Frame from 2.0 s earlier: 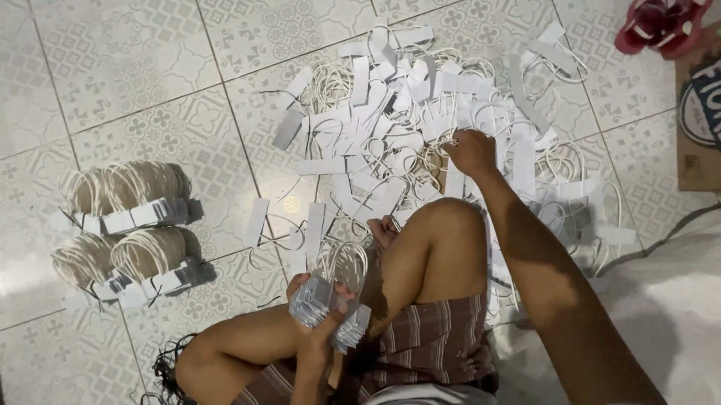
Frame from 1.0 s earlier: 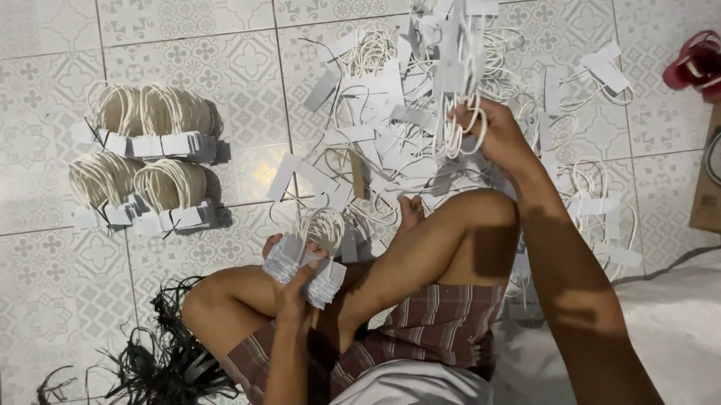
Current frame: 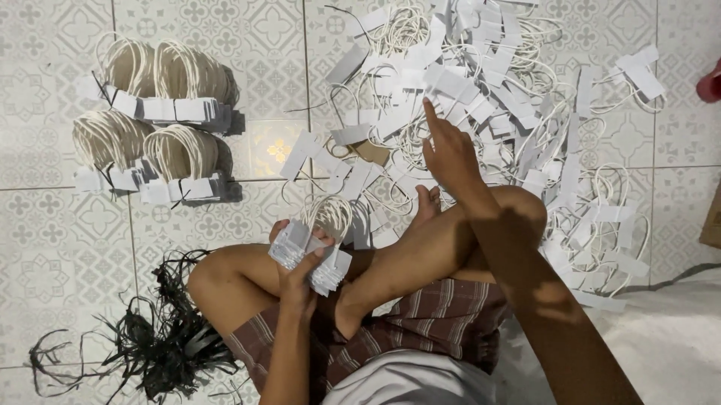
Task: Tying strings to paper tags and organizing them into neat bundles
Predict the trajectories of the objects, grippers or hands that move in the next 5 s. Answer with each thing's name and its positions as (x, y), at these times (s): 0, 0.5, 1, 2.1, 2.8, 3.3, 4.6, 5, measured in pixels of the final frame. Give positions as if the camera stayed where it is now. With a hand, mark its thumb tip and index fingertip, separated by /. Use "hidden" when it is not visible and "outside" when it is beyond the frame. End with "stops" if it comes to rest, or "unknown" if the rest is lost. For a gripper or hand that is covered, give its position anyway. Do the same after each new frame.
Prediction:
stack of white paper tags with string loops: (315, 247) (317, 253) (320, 263) (350, 335) (360, 395) (353, 386) (364, 336) (297, 262)
tangled bunch of white stringed tags: (445, 99) (434, 104) (430, 159) (355, 332) hidden hidden hidden hidden
left hand: (324, 250)/(286, 221) (326, 258)/(288, 227) (325, 268)/(288, 232) (337, 370)/(353, 310) outside/(356, 330) outside/(347, 329) (374, 364)/(347, 276) (283, 271)/(265, 226)
right hand: (429, 141)/(429, 103) (415, 146)/(412, 135) (469, 149)/(482, 135) (385, 388)/(392, 316) outside/(362, 392) outside/(354, 361) (376, 385)/(333, 350) (352, 305)/(341, 238)

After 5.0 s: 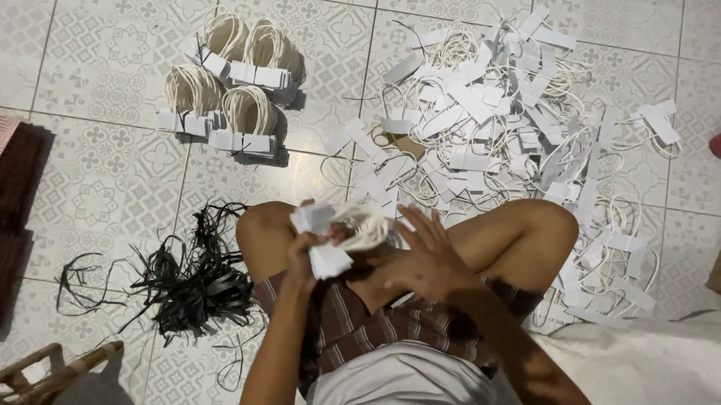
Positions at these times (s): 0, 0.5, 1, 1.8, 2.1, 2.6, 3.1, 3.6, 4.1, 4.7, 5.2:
stack of white paper tags with string loops: (338, 236) (316, 196) (322, 192) (320, 188) (321, 189) (319, 189) (323, 195) (366, 231) (388, 257) (402, 288) (422, 320)
small bunch of white stringed tags: (397, 178) (399, 176) (399, 175) (403, 168) (406, 168) (405, 166) (433, 192) (425, 256) (403, 265) hidden hidden
left hand: (326, 240)/(315, 198) (298, 191)/(299, 193) (310, 183)/(314, 184) (309, 182)/(313, 182) (311, 181)/(315, 182) (312, 181)/(316, 181) (316, 186)/(302, 167) (361, 232)/(348, 197) (374, 282)/(368, 210) (401, 350)/(398, 256) (423, 382)/(430, 315)
right hand: (382, 286)/(387, 219) (420, 190)/(416, 179) (413, 185)/(412, 177) (421, 212)/(420, 195) (422, 207)/(424, 201) (429, 184)/(426, 187) (439, 208)/(438, 204) (493, 208)/(483, 231) (457, 218)/(444, 234) (422, 271)/(410, 236) (409, 299)/(411, 285)

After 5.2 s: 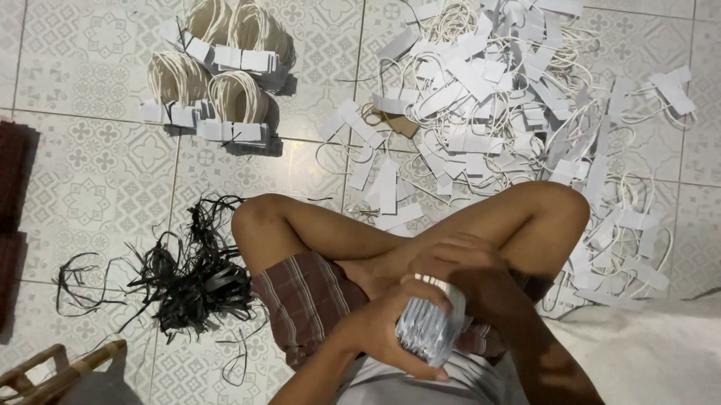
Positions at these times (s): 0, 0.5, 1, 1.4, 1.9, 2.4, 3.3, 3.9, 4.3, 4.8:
stack of white paper tags with string loops: (429, 315) (419, 302) (418, 279) (431, 274) (413, 262) (394, 268) (344, 206) (343, 188) stops
few white tags with string loops: hidden hidden hidden hidden hidden hidden hidden (473, 110) (467, 118) (430, 167)
left hand: (434, 377)/(438, 310) (427, 370)/(426, 294) (432, 341)/(425, 278) (435, 333)/(444, 282) (446, 323)/(430, 254) (412, 279)/(396, 211) (341, 207)/(335, 179) (340, 187)/(341, 181) (344, 186)/(346, 184) (346, 184)/(344, 172)
right hand: (415, 294)/(416, 279) (431, 276)/(415, 255) (414, 234)/(410, 228) (401, 217)/(407, 213) (409, 235)/(413, 194) (408, 338)/(394, 241) (424, 212)/(422, 163) (468, 149)/(487, 133) (459, 157)/(465, 155) (451, 160)/(443, 160)

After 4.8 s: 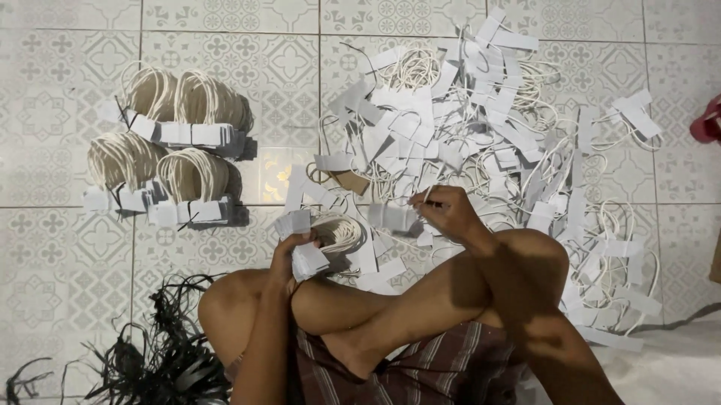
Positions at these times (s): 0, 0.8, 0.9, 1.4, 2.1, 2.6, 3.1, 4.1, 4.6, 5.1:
stack of white paper tags with string loops: (314, 242) (311, 236) (310, 235) (310, 235) (340, 297) (343, 309) (375, 312) (364, 325) (366, 315) (362, 319)
few white tags with string loops: (399, 215) (399, 216) (398, 215) (403, 224) (388, 284) (394, 303) (382, 292) (372, 309) (369, 298) (365, 308)
left hand: (315, 238)/(312, 223) (309, 231)/(307, 217) (307, 232)/(305, 217) (308, 232)/(299, 213) (336, 320)/(311, 251) (345, 314)/(314, 272) (371, 324)/(355, 282) (357, 331)/(337, 272) (362, 322)/(346, 280) (365, 334)/(332, 275)
right hand: (419, 205)/(412, 206) (408, 203)/(409, 194) (410, 202)/(415, 192) (411, 204)/(415, 199) (408, 266)/(419, 270) (425, 283)/(426, 260) (418, 277)/(440, 236) (383, 346)/(380, 338) (381, 351)/(373, 350) (384, 355)/(382, 351)

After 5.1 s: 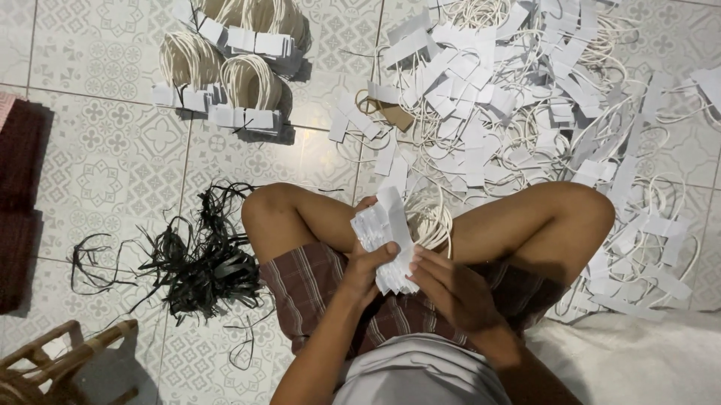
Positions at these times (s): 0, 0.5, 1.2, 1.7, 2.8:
stack of white paper tags with string loops: (397, 240) (401, 242) (403, 242) (405, 241) (422, 271)
left hand: (397, 252)/(374, 199) (402, 246)/(379, 196) (414, 255)/(377, 198) (415, 259)/(374, 182) (411, 337)/(417, 222)
right hand: (412, 276)/(412, 269) (429, 285)/(430, 275) (428, 284)/(423, 279) (433, 287)/(430, 291) (435, 291)/(429, 238)

